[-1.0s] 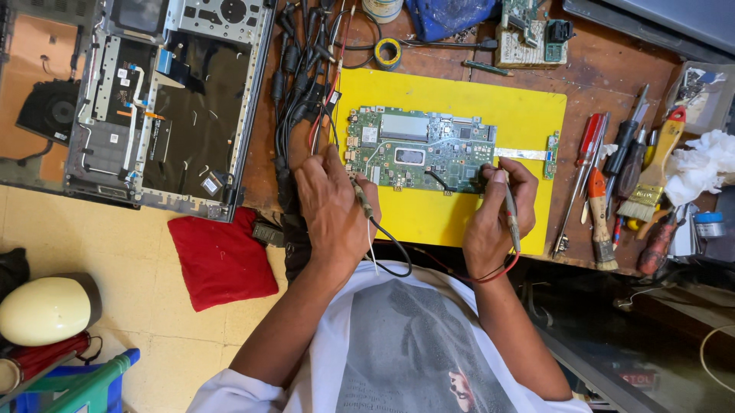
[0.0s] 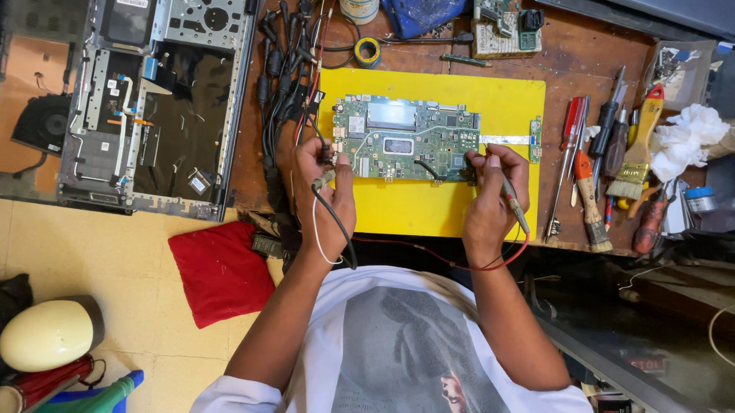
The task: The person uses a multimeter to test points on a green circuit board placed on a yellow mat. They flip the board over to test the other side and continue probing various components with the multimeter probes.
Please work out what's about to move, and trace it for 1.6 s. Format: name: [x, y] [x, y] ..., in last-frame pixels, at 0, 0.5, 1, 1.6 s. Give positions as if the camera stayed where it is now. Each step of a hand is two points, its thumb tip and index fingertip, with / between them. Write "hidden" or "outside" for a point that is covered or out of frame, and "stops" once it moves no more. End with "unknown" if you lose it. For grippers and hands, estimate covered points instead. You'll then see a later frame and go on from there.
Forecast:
red-tipped multimeter probe with red lead: [512, 200] [509, 206] [470, 188] [468, 185]
grey multimeter probe with black lead: [325, 179] [313, 194] stops
left hand: [340, 160]/[325, 145] [343, 168]/[313, 117] [337, 171]/[324, 120] [338, 168]/[327, 121]
right hand: [493, 160]/[489, 147] [496, 164]/[491, 151] [449, 157]/[456, 153] [453, 156]/[458, 154]

